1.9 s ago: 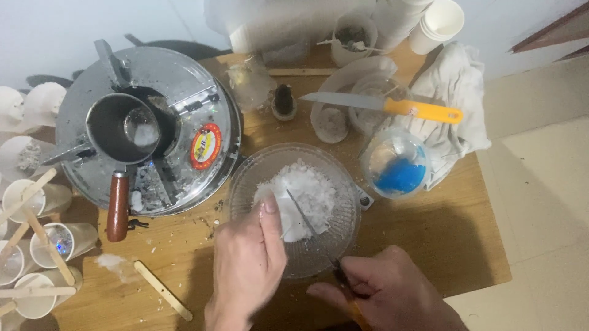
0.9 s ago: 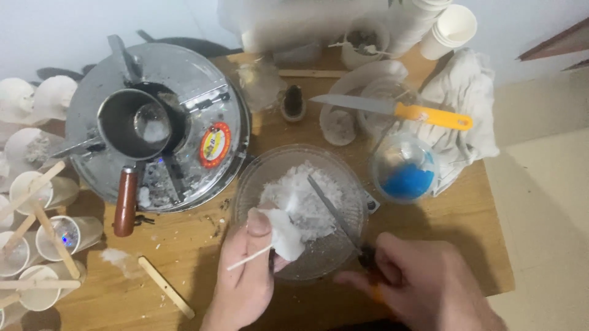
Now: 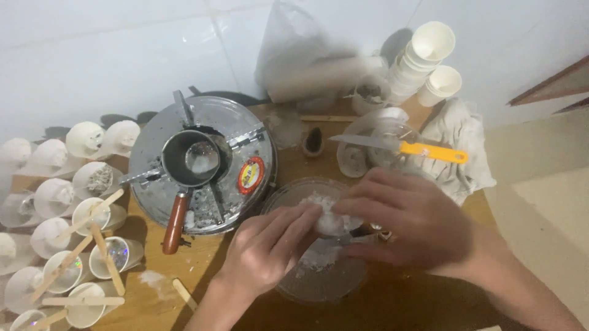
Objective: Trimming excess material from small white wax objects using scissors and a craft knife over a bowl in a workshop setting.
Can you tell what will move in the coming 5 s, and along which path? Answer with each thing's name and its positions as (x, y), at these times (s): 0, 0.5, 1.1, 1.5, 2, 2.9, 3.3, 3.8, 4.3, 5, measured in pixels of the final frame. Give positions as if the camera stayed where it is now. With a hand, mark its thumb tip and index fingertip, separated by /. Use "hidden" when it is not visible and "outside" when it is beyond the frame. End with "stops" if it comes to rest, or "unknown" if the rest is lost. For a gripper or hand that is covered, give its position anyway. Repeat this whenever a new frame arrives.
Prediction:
orange-handled scissors: (354, 238) hidden hidden hidden hidden (340, 255) (353, 249) (415, 275) (373, 263) (370, 267)
white wax piece with wick: (329, 219) (319, 234) (324, 272) (330, 276) (318, 270) (304, 234) (304, 232) (314, 241) (314, 246) (312, 240)
left hand: (315, 229)/(314, 212) (314, 245)/(310, 228) (339, 291)/(335, 248) (325, 301)/(328, 255) (319, 270)/(297, 292) (307, 247)/(306, 243) (303, 242)/(298, 244) (318, 258)/(308, 249) (321, 267)/(312, 251) (321, 256)/(310, 249)
right hand: (335, 248)/(338, 211) (329, 246)/(333, 231) (337, 273)/(338, 267) (350, 256)/(344, 271) (338, 258)/(347, 270) (387, 264)/(362, 239) (408, 249)/(388, 254) (395, 316)/(427, 268) (360, 288)/(411, 280) (368, 288)/(397, 276)

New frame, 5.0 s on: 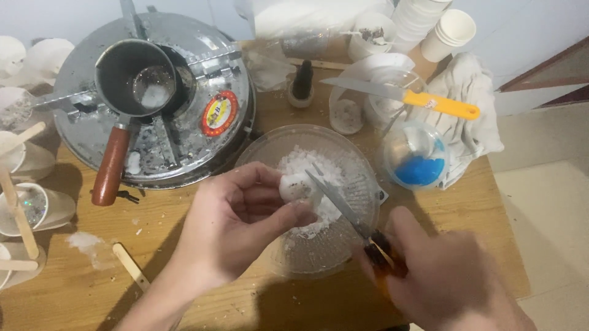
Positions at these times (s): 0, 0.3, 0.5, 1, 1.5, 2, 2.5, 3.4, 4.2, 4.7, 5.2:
orange-handled scissors: (364, 234) (371, 237) (370, 234) (365, 239) (360, 251) (368, 250) (368, 255) (345, 259) (340, 265) (329, 272) (324, 282)
white wax piece with wick: (298, 188) (298, 184) (301, 186) (300, 190) (287, 192) (283, 176) (301, 215) (306, 192) (308, 196) (280, 190) (276, 208)
left hand: (309, 207)/(295, 199) (306, 206)/(293, 194) (307, 209)/(292, 200) (308, 210)/(291, 212) (300, 203)/(279, 216) (297, 194)/(289, 202) (300, 230)/(309, 226) (278, 187)/(287, 210) (283, 183)/(290, 205) (269, 187)/(278, 210) (268, 207)/(271, 223)
right hand: (362, 257)/(397, 243) (346, 271)/(408, 255) (340, 277)/(406, 244) (354, 263)/(396, 250) (351, 275)/(386, 272) (340, 289)/(405, 275) (339, 316)/(403, 278) (318, 318)/(367, 290) (311, 297)/(369, 303) (302, 316)/(355, 307) (298, 322)/(352, 320)

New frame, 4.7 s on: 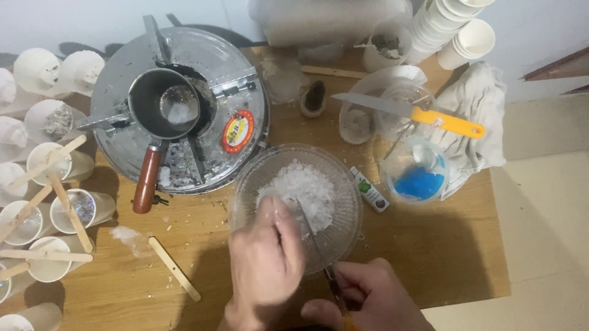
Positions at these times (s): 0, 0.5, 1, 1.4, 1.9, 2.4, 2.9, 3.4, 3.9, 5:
orange-handled scissors: (329, 273) (325, 279) (335, 281) (332, 283) (362, 270) (362, 253) (356, 265) (354, 263) (347, 269) (331, 272)
white wax piece with wick: (291, 211) (287, 221) (297, 214) (296, 224) (294, 218) (305, 216) (318, 214) (325, 228) (317, 206) hidden
left hand: (282, 211)/(288, 227) (280, 222)/(282, 233) (290, 209)/(286, 229) (280, 213)/(281, 229) (304, 220)/(281, 236) (296, 219)/(294, 220) (312, 227)/(309, 208) (311, 242)/(309, 229) (310, 218)/(312, 222) (298, 191)/(301, 219)
right hand: (305, 308)/(349, 302) (302, 311)/(346, 312) (309, 302)/(342, 317) (312, 319)/(366, 304) (343, 303)/(387, 297) (340, 285)/(384, 282) (333, 303)/(377, 291) (330, 301)/(382, 288) (324, 298)/(374, 294) (308, 313)/(359, 304)

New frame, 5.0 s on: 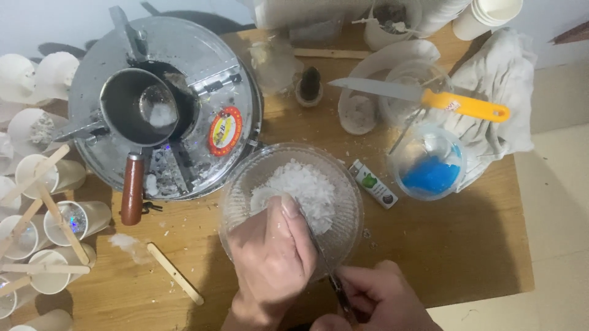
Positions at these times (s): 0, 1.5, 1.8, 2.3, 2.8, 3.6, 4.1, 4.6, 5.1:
orange-handled scissors: (334, 279) (333, 280) (333, 279) (329, 288) (324, 289) (322, 293) (326, 292) stops
left hand: (287, 206)/(294, 232) (284, 216)/(290, 246) (284, 209)/(288, 239) (280, 211)/(287, 236) (271, 215)/(280, 240) (265, 219)/(274, 210) (262, 217)/(283, 232) (262, 217)/(289, 229) (263, 211)/(284, 230)
right hand: (309, 325)/(365, 314) (311, 328)/(363, 318) (308, 320)/(358, 315) (312, 330)/(363, 321) (308, 330)/(359, 326) outside/(368, 321) outside/(366, 324) outside/(369, 323) outside/(364, 322)

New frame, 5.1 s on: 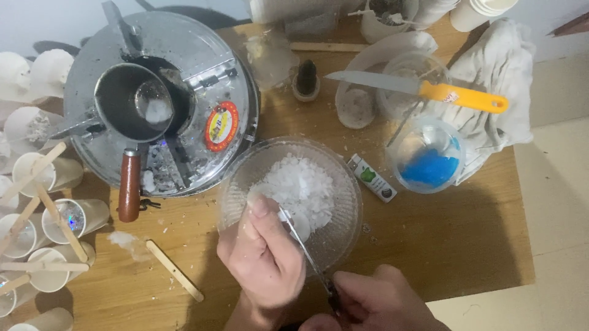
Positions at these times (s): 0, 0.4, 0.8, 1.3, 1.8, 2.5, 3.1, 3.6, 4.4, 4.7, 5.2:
orange-handled scissors: (327, 285) (325, 286) (325, 281) (340, 281) (330, 279) (326, 283) (331, 280) (330, 285) stops
white wax piece with wick: (283, 215) (283, 215) (286, 211) (276, 205) (292, 214) (286, 213) (289, 211) (284, 207) stops
left hand: (259, 204)/(280, 224) (259, 201)/(275, 239) (260, 199)/(274, 238) (265, 218)/(278, 182) (284, 214)/(305, 200) (277, 212)/(296, 199) (283, 211)/(300, 197) (274, 206)/(294, 192) (276, 210)/(291, 196) (273, 209)/(289, 192) (274, 207)/(286, 193)
right hand: (302, 327)/(363, 315) outside/(365, 317) (303, 330)/(363, 315) (326, 326)/(380, 315) (317, 329)/(377, 306) (312, 329)/(374, 312) (319, 322)/(376, 313) (314, 330)/(380, 312) (318, 330)/(376, 315) (318, 328)/(376, 312) (317, 327)/(378, 310)

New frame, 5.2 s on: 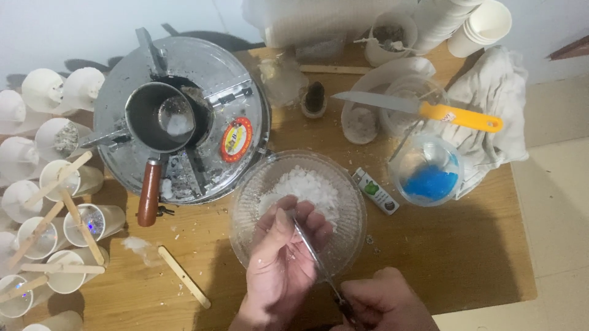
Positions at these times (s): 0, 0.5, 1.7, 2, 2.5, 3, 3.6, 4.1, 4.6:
orange-handled scissors: (335, 291) (332, 290) (338, 286) (338, 288) (340, 283) (356, 266) (366, 252) (359, 255) (356, 257)
white wax piece with wick: (290, 214) (283, 211) (298, 211) (298, 209) (294, 199) (290, 198) (306, 196) hidden hidden
left hand: (282, 214)/(293, 202) (277, 211)/(285, 201) (289, 209)/(300, 201) (291, 208)/(299, 203) (283, 201)/(295, 186) (278, 200)/(298, 182) (293, 200)/(311, 190) (311, 199)/(312, 187) (302, 193)/(310, 185)
right hand: (321, 330)/(380, 316) (317, 330)/(379, 314) (321, 327)/(378, 315) (318, 325)/(380, 319) (323, 326)/(382, 314) (334, 291)/(390, 295) (350, 274)/(404, 278) (354, 270)/(392, 282) (348, 267)/(393, 284)

